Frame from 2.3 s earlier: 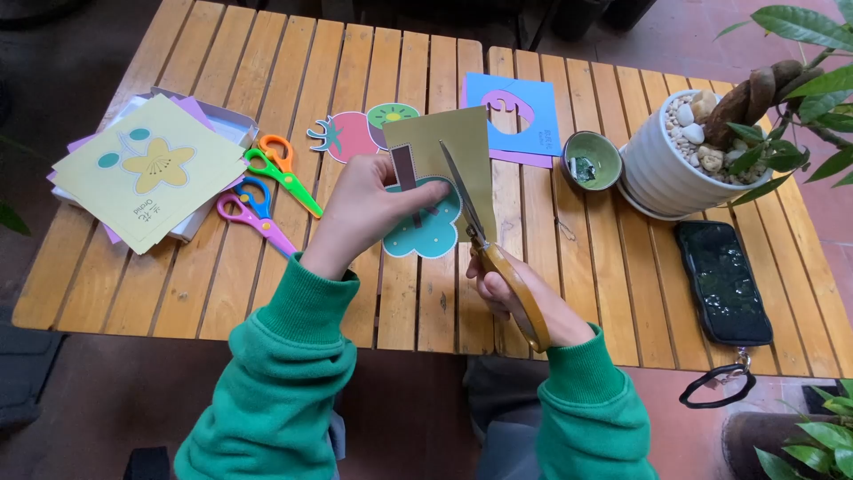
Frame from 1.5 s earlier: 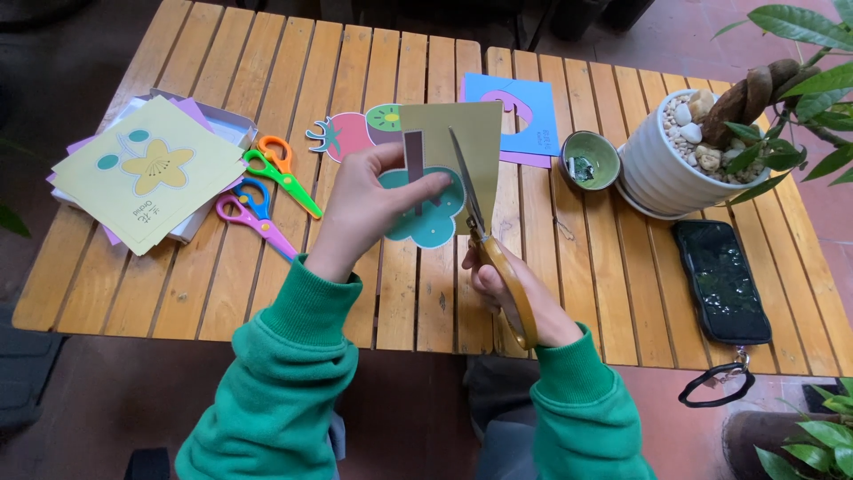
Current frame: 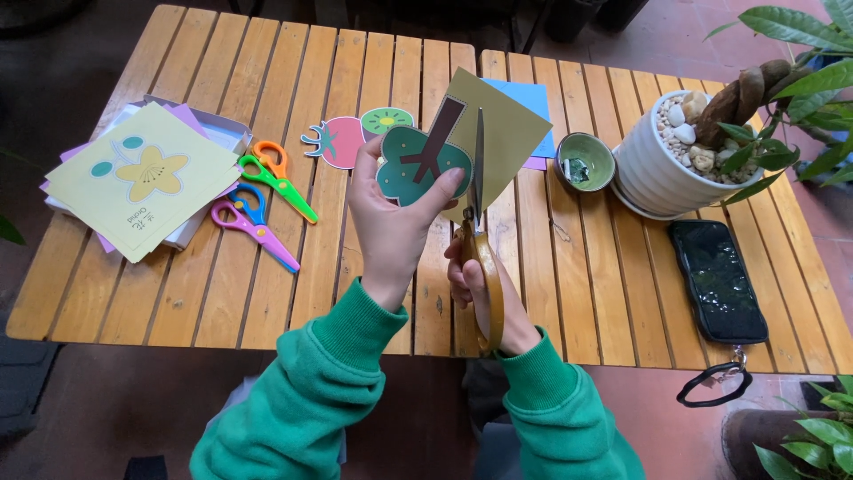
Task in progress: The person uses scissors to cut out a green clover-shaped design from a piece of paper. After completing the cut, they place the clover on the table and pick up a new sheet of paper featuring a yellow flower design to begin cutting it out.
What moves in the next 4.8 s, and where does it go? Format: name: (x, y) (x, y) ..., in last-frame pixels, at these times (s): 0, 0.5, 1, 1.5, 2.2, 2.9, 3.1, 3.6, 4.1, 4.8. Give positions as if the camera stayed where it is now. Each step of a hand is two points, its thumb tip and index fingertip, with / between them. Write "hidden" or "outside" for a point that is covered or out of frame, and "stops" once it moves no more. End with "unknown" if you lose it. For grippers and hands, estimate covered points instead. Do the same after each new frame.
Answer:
pale yellow paper sheet: (493, 140) (490, 143) (492, 147) (490, 149) (499, 153) (488, 166) (487, 170) (483, 175) (480, 185) (482, 190)
left hand: (458, 171)/(406, 136) (454, 172)/(403, 131) (457, 178)/(409, 131) (454, 180)/(403, 124) (460, 180)/(414, 125) (448, 177)/(406, 120) (448, 182)/(412, 127) (440, 185)/(409, 129) (436, 192)/(415, 134) (439, 194)/(420, 137)
right hand: (471, 265)/(444, 254) (472, 263)/(446, 259) (475, 257)/(450, 252) (478, 261)/(454, 261) (481, 263)/(454, 254) (482, 268)/(457, 265) (482, 269)/(455, 263) (480, 272)/(455, 271) stops

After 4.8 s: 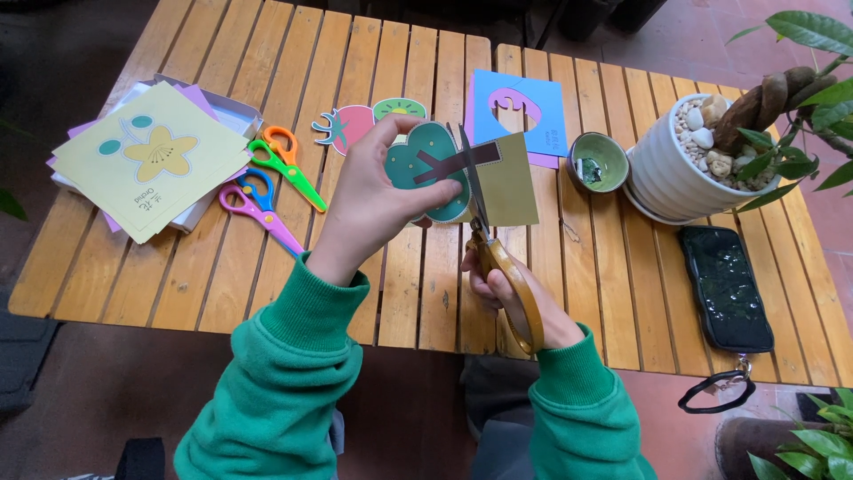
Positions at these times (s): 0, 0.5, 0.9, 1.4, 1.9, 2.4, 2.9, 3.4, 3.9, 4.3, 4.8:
green clover-shaped tree cutout: (431, 169) (430, 170) (431, 169) (418, 161) (438, 176) (436, 182) (434, 182) (433, 182) (432, 182) (435, 176) (446, 203)
pale yellow paper sheet: (498, 184) (498, 187) (500, 185) (496, 169) (510, 182) (505, 193) (503, 194) (503, 192) (504, 193) (512, 163) (499, 172)
left hand: (455, 187)/(439, 128) (456, 189)/(439, 130) (454, 189)/(439, 129) (439, 163)/(421, 121) (448, 150)/(440, 145) (451, 163)/(448, 123) (450, 162)/(444, 119) (447, 163)/(444, 120) (446, 160)/(443, 117) (427, 147)/(416, 113) (461, 189)/(467, 176)
right hand: (492, 270)/(462, 265) (488, 272)/(458, 265) (491, 276)/(457, 268) (498, 275)/(456, 265) (508, 278)/(457, 257) (498, 278)/(460, 259) (497, 280)/(458, 265) (498, 279)/(456, 264) (498, 280)/(457, 263) (511, 285)/(460, 262) (520, 285)/(457, 262)

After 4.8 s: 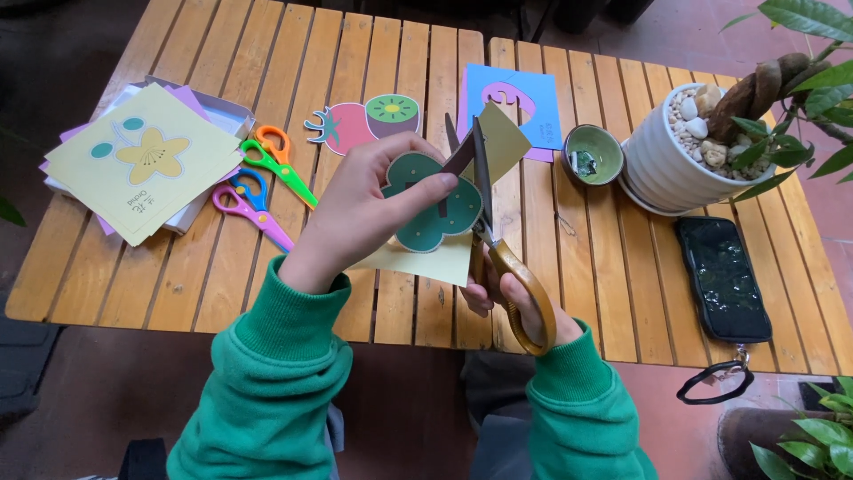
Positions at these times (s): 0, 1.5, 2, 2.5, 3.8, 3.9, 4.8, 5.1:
gold-handled scissors: (489, 239) (490, 248) (494, 249) (498, 253) stops
green clover-shaped tree cutout: (436, 199) (457, 209) (461, 212) stops
pale yellow paper sheet: (488, 167) (509, 160) (511, 164) (511, 166) (504, 156) stops
left hand: (450, 184)/(456, 171) (443, 162)/(444, 163) (450, 164)/(446, 172) stops
right hand: (513, 279)/(451, 258) (507, 264)/(440, 261) (509, 264)/(443, 258) (508, 264)/(452, 283) (502, 265)/(459, 287) (497, 268)/(459, 287) (494, 273)/(447, 272) (489, 273)/(447, 271)

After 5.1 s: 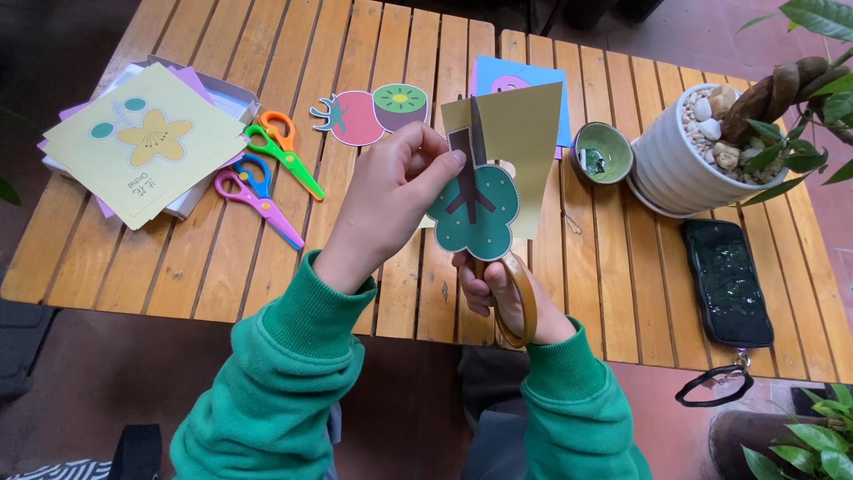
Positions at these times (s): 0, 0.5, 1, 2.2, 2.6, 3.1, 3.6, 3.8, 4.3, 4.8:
gold-handled scissors: (504, 255) (503, 260) (505, 263) (510, 274) (509, 274) (509, 275) (509, 275) (510, 275) (508, 270) (506, 258)
green clover-shaped tree cutout: (473, 207) (476, 205) (476, 215) (478, 218) (479, 217) (479, 218) (479, 218) (482, 217) (474, 219) (466, 230)
right hand: (496, 269)/(452, 266) (491, 271)/(452, 269) (501, 272)/(469, 291) (479, 258)/(473, 289) (481, 258)/(470, 290) (478, 257)/(465, 285) (477, 256)/(469, 285) (477, 257)/(469, 287) (477, 256)/(466, 283) (477, 256)/(461, 265)

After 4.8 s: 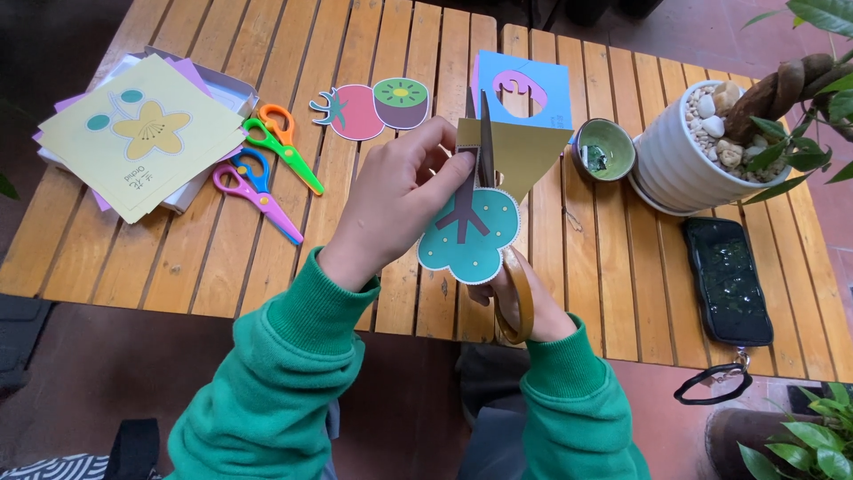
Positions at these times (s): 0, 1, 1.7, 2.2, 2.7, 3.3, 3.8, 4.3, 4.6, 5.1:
gold-handled scissors: (508, 256) (503, 254) (500, 241) (493, 227) (481, 228) (477, 231) (476, 235) (478, 236) (476, 236) (475, 244)
green clover-shaped tree cutout: (468, 227) (460, 227) (452, 229) (441, 218) (419, 223) (409, 226) (408, 226) (406, 228) (400, 233) (392, 237)
pale yellow paper sheet: (517, 157) (513, 166) (511, 173) (507, 177) (491, 192) (481, 198) (477, 204) (474, 204) (464, 205) (451, 196)
left hand: (468, 155)/(468, 164) (470, 163)/(471, 173) (467, 166)/(466, 176) (473, 163)/(475, 162) (454, 166)/(458, 167) (448, 171)/(449, 173) (452, 176)/(449, 178) (452, 180)/(449, 182) (443, 182)/(441, 187) (440, 189)/(438, 191)
right hand: (479, 253)/(462, 262) (489, 265)/(462, 259) (493, 270)/(467, 259) (497, 270)/(467, 261) (491, 275)/(454, 253) (487, 279)/(451, 257) (490, 280)/(449, 260) (491, 282)/(451, 259) (485, 280)/(452, 259) (480, 278)/(455, 270)

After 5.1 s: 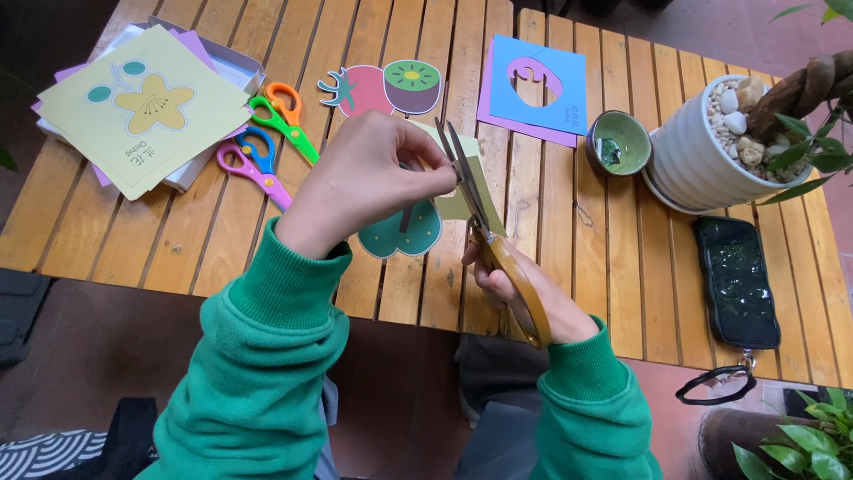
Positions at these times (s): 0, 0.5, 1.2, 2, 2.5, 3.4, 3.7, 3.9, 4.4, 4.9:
gold-handled scissors: (485, 235) (486, 238) (486, 238) (489, 236) (488, 237) (484, 247) (485, 254) (487, 255) (493, 250) (570, 184)
green clover-shaped tree cutout: (401, 224) (398, 228) (396, 228) (399, 225) (395, 225) (379, 230) (375, 232) (373, 229) (374, 223) (374, 123)
pale yellow paper sheet: (464, 184) (459, 180) (457, 181) (457, 182) (454, 181) (447, 185) (444, 193) (444, 196) (430, 208) (430, 208)
left hand: (453, 177)/(450, 179) (453, 183)/(451, 184) (450, 188)/(450, 189) (453, 189)/(457, 185) (454, 193)/(457, 191) (442, 205)/(441, 201) (437, 217)/(435, 211) (434, 217)/(431, 210) (431, 219)/(427, 210) (360, 82)/(354, 71)
right hand: (489, 270)/(463, 261) (488, 274)/(466, 270) (489, 273)/(468, 266) (489, 272)/(467, 260) (489, 271)/(468, 263) (484, 280)/(474, 276) (484, 287)/(472, 281) (487, 290)/(474, 280) (494, 289)/(491, 290) (571, 210)/(531, 213)

